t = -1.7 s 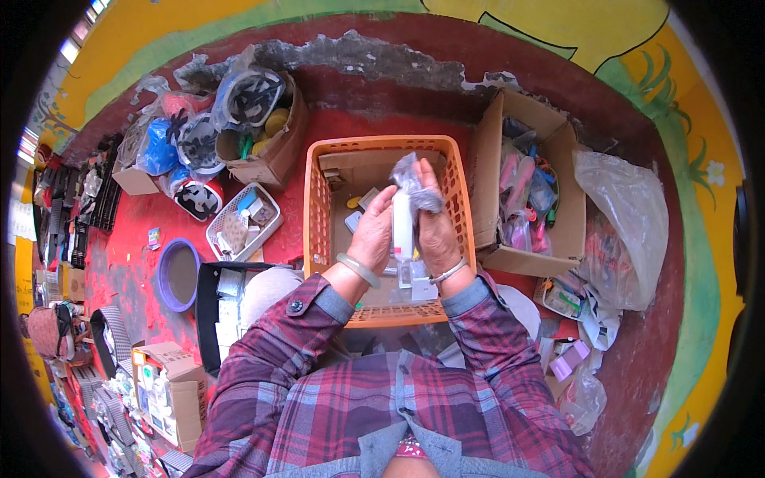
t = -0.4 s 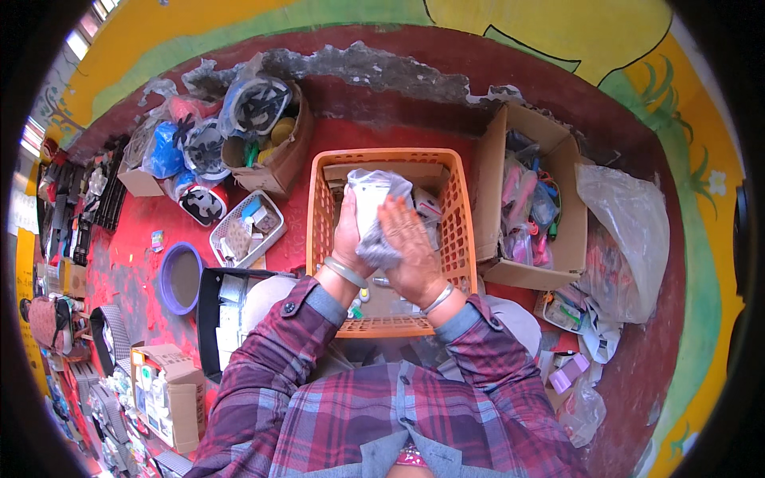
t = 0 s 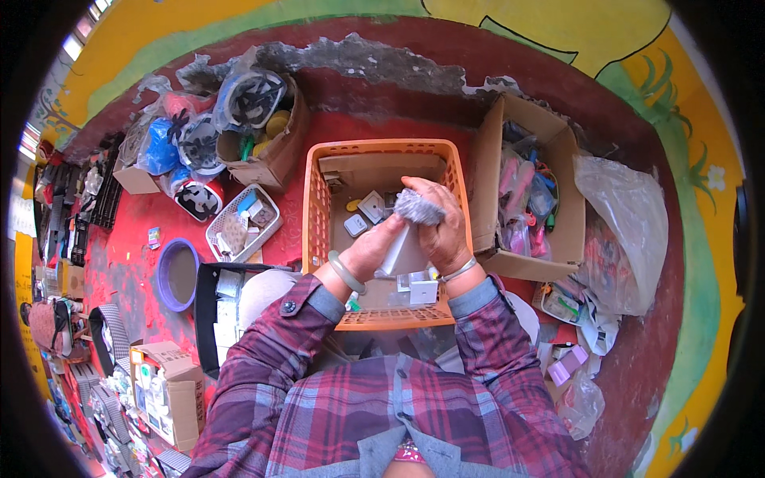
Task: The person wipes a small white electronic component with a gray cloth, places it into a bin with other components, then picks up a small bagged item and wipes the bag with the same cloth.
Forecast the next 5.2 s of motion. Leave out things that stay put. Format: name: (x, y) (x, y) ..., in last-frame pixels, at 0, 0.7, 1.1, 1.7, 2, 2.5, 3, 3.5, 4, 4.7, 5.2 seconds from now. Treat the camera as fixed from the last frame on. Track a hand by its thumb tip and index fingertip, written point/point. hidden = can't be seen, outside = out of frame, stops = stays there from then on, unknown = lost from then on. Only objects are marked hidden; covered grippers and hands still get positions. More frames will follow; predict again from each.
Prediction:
small white box in clear plastic bag: (396, 243) (385, 238) (365, 195) (366, 215) (368, 214) (372, 193) (374, 217) (368, 209) (377, 215) (377, 222) (375, 225)
gray cloth: (418, 207) (395, 211) (446, 204) (377, 229) (382, 218) (460, 195) (376, 221) (378, 213) (394, 223) (399, 228) (399, 231)
left hand: (400, 214)/(420, 214) (392, 205)/(413, 206) (329, 170)/(368, 162) (362, 195)/(387, 197) (365, 196)/(388, 196) (331, 173)/(372, 160) (359, 190)/(392, 185) (343, 179)/(381, 166) (376, 207)/(397, 179) (380, 217)/(398, 182) (376, 219)/(398, 190)
right hand: (415, 203)/(410, 180) (411, 214)/(401, 184) (467, 179)/(461, 165) (379, 231)/(379, 204) (389, 227)/(385, 194) (506, 172)/(497, 156) (373, 241)/(366, 199) (378, 243)/(376, 195) (389, 227)/(393, 185) (396, 234)/(391, 196) (397, 238)/(390, 198)

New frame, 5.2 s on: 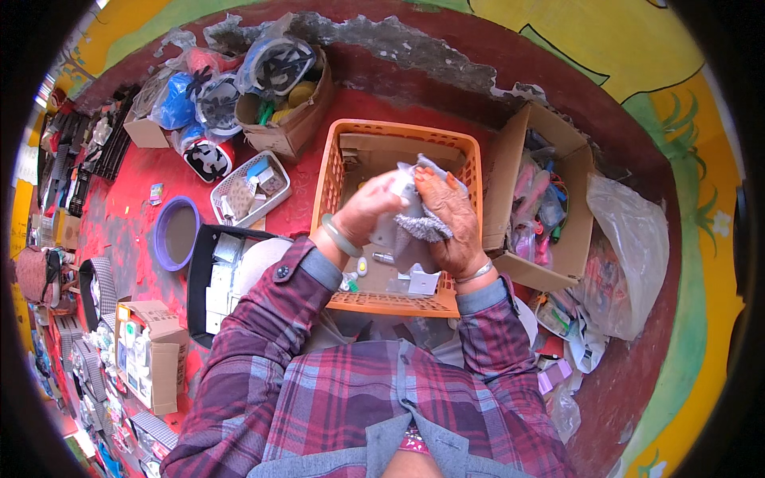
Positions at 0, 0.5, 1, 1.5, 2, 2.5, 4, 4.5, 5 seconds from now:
small white box in clear plastic bag: (399, 206) (395, 208) (381, 180) (420, 207) (436, 204) (392, 171) (413, 225) (412, 222) (410, 232)
gray cloth: (423, 215) (426, 223) (466, 203) (468, 207) (465, 207) (492, 185) (445, 189) (444, 185) (477, 176)
left hand: (402, 200)/(425, 175) (400, 199)/(427, 173) (348, 165)/(383, 130) (421, 198)/(425, 161) (446, 220)/(441, 176) (348, 143)/(416, 143) (400, 187)/(429, 189) (400, 187)/(430, 197) (398, 196)/(429, 210)
right hand: (420, 221)/(419, 180) (426, 223)/(423, 186) (529, 197)/(473, 159) (471, 190)/(472, 169) (479, 184)/(473, 173) (552, 176)/(524, 151) (439, 195)/(429, 164) (440, 182)/(444, 172) (477, 161)/(473, 153)

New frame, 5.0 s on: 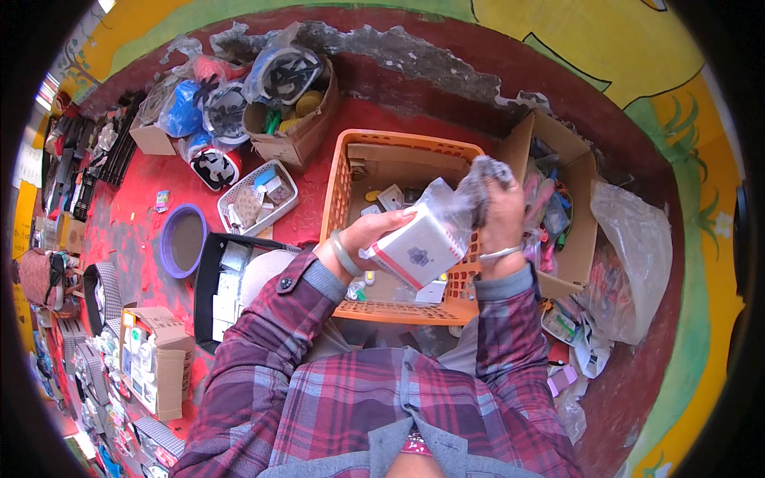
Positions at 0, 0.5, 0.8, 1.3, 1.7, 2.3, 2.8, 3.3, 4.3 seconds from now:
small white box in clear plastic bag: (420, 243) (415, 250) (418, 247) (424, 248) (408, 224) (410, 218) (423, 218) (409, 212) (395, 185)
gray cloth: (484, 186) (436, 209) (445, 201) (453, 196) (508, 196) (457, 211) (471, 196) (493, 199) (495, 174)
left hand: (408, 208)/(438, 220) (410, 210)/(433, 217) (411, 207)/(435, 217) (421, 206)/(444, 224) (386, 191)/(416, 193) (389, 189)/(421, 188) (395, 189)/(426, 186) (377, 182)/(409, 175) (368, 163)/(407, 159)
right hand: (484, 172)/(481, 164) (438, 214)/(429, 191) (439, 200)/(440, 191) (449, 188)/(446, 182) (540, 177)/(530, 162) (452, 195)/(447, 188) (466, 183)/(463, 175) (526, 173)/(507, 167) (505, 181)/(490, 168)

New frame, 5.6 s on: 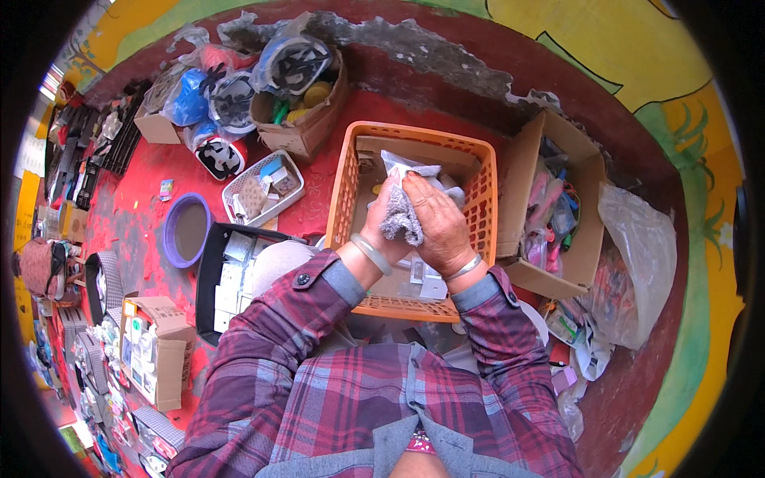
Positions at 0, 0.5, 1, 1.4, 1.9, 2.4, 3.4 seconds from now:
small white box in clear plastic bag: (394, 197) (386, 207) (400, 196) (412, 186) (428, 198) (424, 191) (412, 181)
gray cloth: (411, 203) (410, 201) (414, 195) (434, 194) (464, 182) (485, 187) (521, 176)
left hand: (389, 172)/(423, 174) (393, 186)/(422, 181) (404, 195)/(429, 179) (400, 166)/(433, 163) (408, 178)/(441, 178) (392, 163)/(426, 157) (393, 160)/(417, 156)
right hand: (417, 212)/(409, 181) (409, 219)/(401, 177) (398, 231)/(392, 178) (424, 211)/(432, 162) (466, 178)/(460, 153) (504, 183)/(467, 154) (572, 167)/(537, 141)

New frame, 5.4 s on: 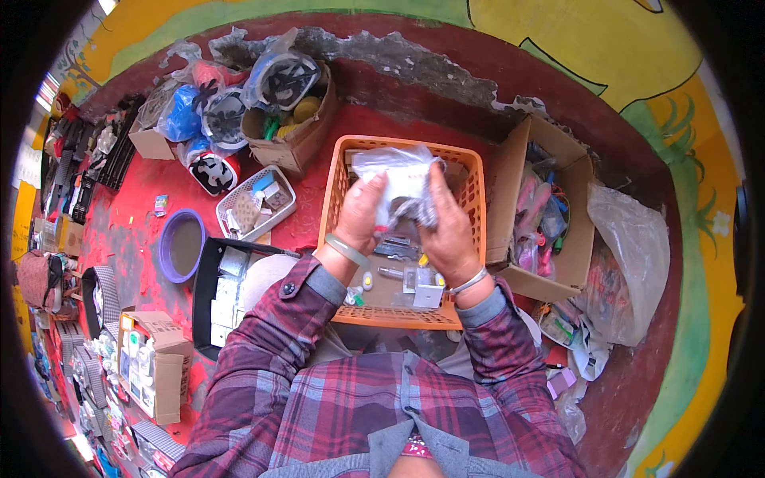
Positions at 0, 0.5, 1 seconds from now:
small white box in clear plastic bag: (397, 189) (410, 210) (360, 164)
gray cloth: (418, 203) (445, 206) (375, 253)
left hand: (382, 170)/(399, 166) (410, 192)/(422, 186) (327, 157)/(351, 148)
right hand: (420, 213)/(435, 163) (443, 188)/(452, 157) (377, 232)/(369, 213)

